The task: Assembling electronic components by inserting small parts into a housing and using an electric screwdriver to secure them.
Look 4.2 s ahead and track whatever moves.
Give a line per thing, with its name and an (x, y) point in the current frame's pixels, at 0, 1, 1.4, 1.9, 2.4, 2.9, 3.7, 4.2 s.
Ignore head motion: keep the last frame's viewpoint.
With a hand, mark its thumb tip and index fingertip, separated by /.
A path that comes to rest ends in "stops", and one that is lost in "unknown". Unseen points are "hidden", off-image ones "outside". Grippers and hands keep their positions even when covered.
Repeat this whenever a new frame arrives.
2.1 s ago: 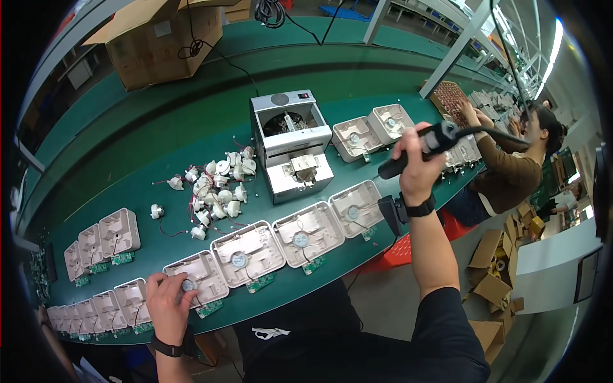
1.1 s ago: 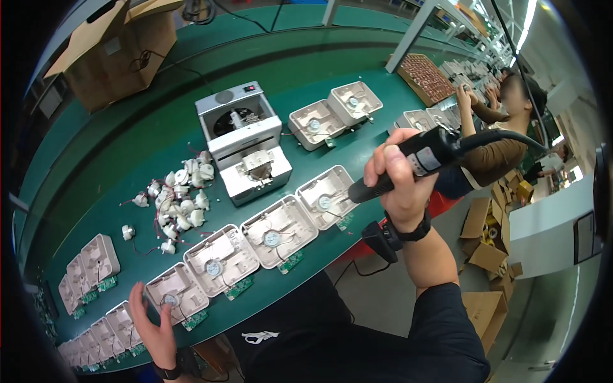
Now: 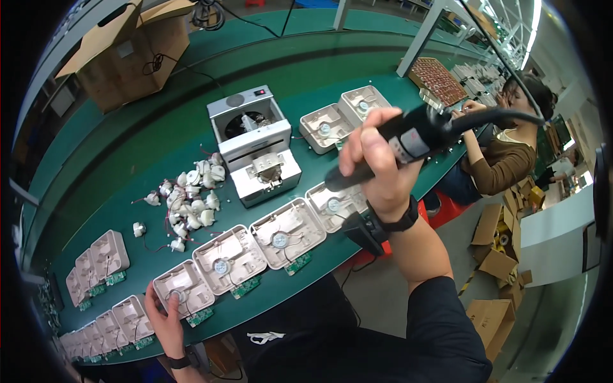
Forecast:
black electric screwdriver: (388, 148) (377, 182) (365, 185) (356, 148) (354, 189) (356, 218) (329, 137) (349, 205)
beige plastic housing: (184, 288) (184, 288) (184, 288) (184, 288) (184, 288) (184, 288) (198, 286) (199, 282)
beige plastic housing: (230, 259) (230, 259) (230, 259) (230, 259) (230, 259) (230, 259) (255, 249) (264, 243)
beige plastic housing: (287, 233) (287, 233) (287, 233) (287, 233) (287, 233) (287, 233) (292, 232) (274, 230)
left hand: (172, 296)/(151, 281) (174, 296)/(156, 284) (174, 296)/(156, 284) (179, 295)/(159, 282) (189, 290)/(170, 273) (188, 290)/(168, 272) (202, 284)/(183, 268) (209, 283)/(187, 264)
right hand: (366, 131)/(367, 124) (358, 172)/(361, 157) (340, 178)/(347, 165) (318, 130)/(319, 117) (324, 172)/(328, 157) (327, 218)/(337, 193) (288, 125)/(293, 115) (324, 197)/(328, 174)

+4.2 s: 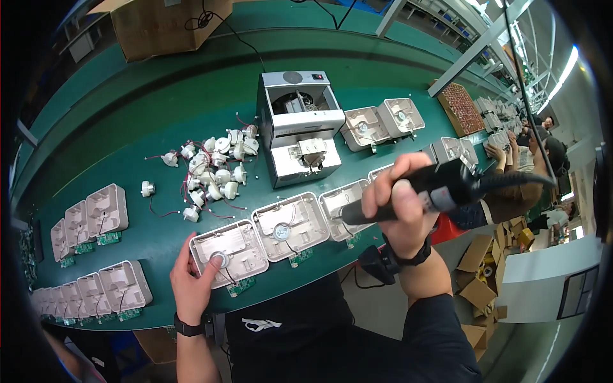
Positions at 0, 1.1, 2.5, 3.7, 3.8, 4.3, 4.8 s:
black electric screwdriver: (410, 194) (411, 157) (404, 146) (331, 222) (333, 221) (331, 224) (329, 218)
beige plastic housing: (230, 254) (236, 254) (234, 254) (220, 258) (221, 258) (219, 260) (226, 258)
left hand: (217, 260)/(195, 236) (222, 258)/(201, 235) (231, 255)/(210, 232) stops
right hand: (392, 183)/(393, 164) (385, 141)/(388, 123) (377, 127)/(379, 116) (284, 235)/(296, 209) (281, 234)/(295, 206) (286, 235)/(295, 205) (283, 228)/(295, 205)

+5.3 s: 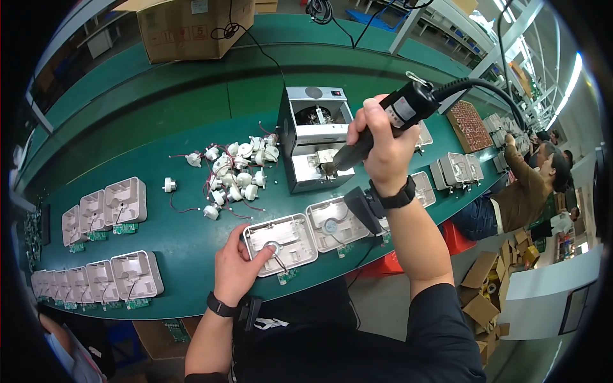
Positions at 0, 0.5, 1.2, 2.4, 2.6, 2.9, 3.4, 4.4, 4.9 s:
black electric screwdriver: (383, 126) (345, 227) (398, 161) (280, 253) (287, 261) (282, 245) (282, 232) (396, 258) (303, 251)
beige plastic housing: (281, 244) (277, 244) (278, 244) (256, 242) (257, 242) (259, 242) (262, 244) (289, 247) (279, 246)
beige plastic housing: (337, 222) (321, 216) (347, 219) stops
beige plastic housing: (421, 190) (409, 192) hidden (421, 193) stops
left hand: (271, 249)/(249, 228) (275, 248)/(255, 226) (274, 254)/(250, 224) (277, 258)/(252, 221) (279, 256)/(253, 222) (279, 255)/(253, 223) (279, 255)/(255, 223) (273, 264)/(250, 234) (277, 305)/(268, 278)
right hand: (370, 108)/(371, 106) (312, 237)/(320, 209) (382, 144)/(383, 133) (244, 268)/(249, 236) (246, 271)/(251, 241) (244, 263)/(249, 236) (243, 252)/(245, 224) (346, 260)/(364, 215) (268, 270)/(285, 234)

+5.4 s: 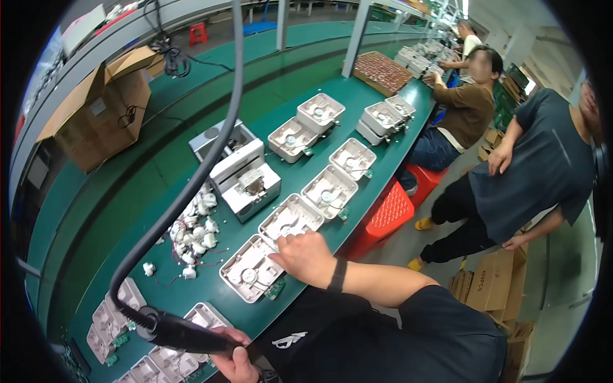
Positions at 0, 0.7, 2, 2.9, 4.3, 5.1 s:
black electric screwdriver: (187, 335) (206, 327) (220, 309) (227, 307) (212, 327) (314, 190)
beige plastic housing: (253, 268) (307, 198) (363, 113) stops
beige plastic housing: (291, 222) (346, 151) (382, 100) stops
beige plastic housing: (329, 191) (329, 191) (329, 191) (361, 141) (360, 130) (360, 130)
beige plastic housing: (352, 159) (352, 159) (352, 159) (383, 124) hidden hidden
beige plastic housing: (206, 321) (206, 321) (206, 321) (206, 321) (206, 321) (283, 241)
beige plastic housing: (174, 361) (174, 361) (174, 361) (174, 361) (174, 361) (242, 283)
beige plastic housing: (147, 372) (147, 372) (147, 372) (147, 372) (147, 372) (205, 318)
beige plastic housing: hidden hidden hidden hidden outside (171, 346)
left hand: (241, 347)/(220, 324) (252, 340)/(235, 321) (264, 332)/(249, 314) (269, 328)/(255, 312) (144, 377)/(132, 381) (190, 340)/(184, 337)
right hand: (271, 254)/(287, 250) (330, 179)/(344, 183) (305, 237)/(308, 211) (344, 173)/(347, 156) (253, 297)/(246, 263) (322, 178)/(324, 165)

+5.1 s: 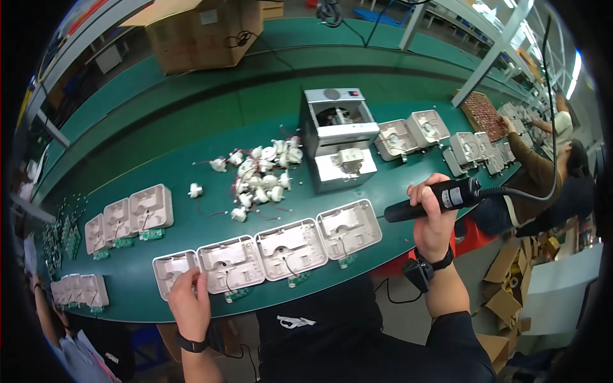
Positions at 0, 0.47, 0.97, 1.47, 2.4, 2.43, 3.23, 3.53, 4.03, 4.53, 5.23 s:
black electric screwdriver: (433, 201) (420, 144) (373, 126) (382, 158) stops
beige plastic housing: (349, 229) (376, 215) stops
beige plastic housing: (291, 249) (322, 234) stops
beige plastic housing: (231, 264) (263, 252) stops
beige plastic housing: (177, 274) (206, 267) stops
small white wired motor: hidden hidden hidden hidden (286, 169) (288, 163) (335, 255) (349, 282) (377, 226) (371, 222) (369, 219)
small white wired motor: hidden hidden hidden hidden hidden hidden hidden hidden (330, 294) (318, 297) (324, 293)
small white wired motor: (195, 191) (195, 191) hidden hidden hidden hidden (313, 285) (327, 301) (319, 306) (310, 306) (298, 306)
left hand: (200, 277)/(194, 271) (218, 266)/(210, 258) (214, 182)/(208, 160) (229, 170)/(229, 157) (229, 197)/(224, 202) (221, 191)/(222, 198) (305, 248)/(330, 249) (329, 260)/(353, 273) (329, 277)/(341, 290) (322, 304)/(332, 289) (328, 307)/(325, 280)
right hand: (424, 191)/(429, 180) (409, 134)/(411, 130) (368, 140)/(377, 121) (385, 149)/(389, 123) (289, 175)/(290, 170) (290, 169)/(292, 161) (331, 275)/(325, 246) (354, 294)/(350, 274) (380, 239)/(384, 223) (370, 229)/(373, 216) (423, 231)/(422, 208)

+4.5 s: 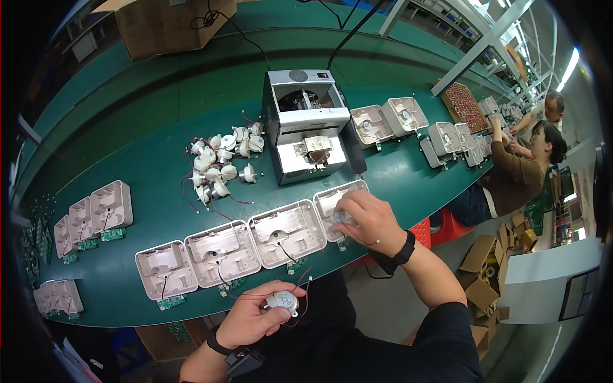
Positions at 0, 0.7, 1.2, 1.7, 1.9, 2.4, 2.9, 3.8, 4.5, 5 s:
small white wired motor: (284, 303) (290, 298) (290, 307) (279, 240) (278, 242) (276, 242) (273, 242) (273, 242) hidden hidden
small white wired motor: hidden (267, 304) (267, 316) (243, 304) (246, 301) (251, 305) (240, 310) (204, 257) (193, 276) (193, 276)
small white wired motor: (275, 313) (262, 312) (262, 322) (241, 318) (233, 317) (224, 325) (216, 333) (213, 337) (212, 319) (216, 319)
left hand: (288, 309)/(299, 292) (295, 313)/(290, 284) (291, 313)/(286, 288) (254, 313)/(255, 286) (253, 310)/(252, 283) (246, 307)/(259, 287) (237, 322)/(235, 306) (228, 343)/(220, 318) (222, 328)/(220, 303) (240, 325)/(232, 304)
right hand: (340, 224)/(343, 211) (399, 228)/(398, 204) (303, 311)/(300, 291) (293, 247)/(285, 236) (293, 246)/(284, 237) (269, 301)/(250, 283) (261, 315)/(245, 301) (224, 264)/(220, 259) (233, 306)/(226, 302) (223, 305)/(222, 303)

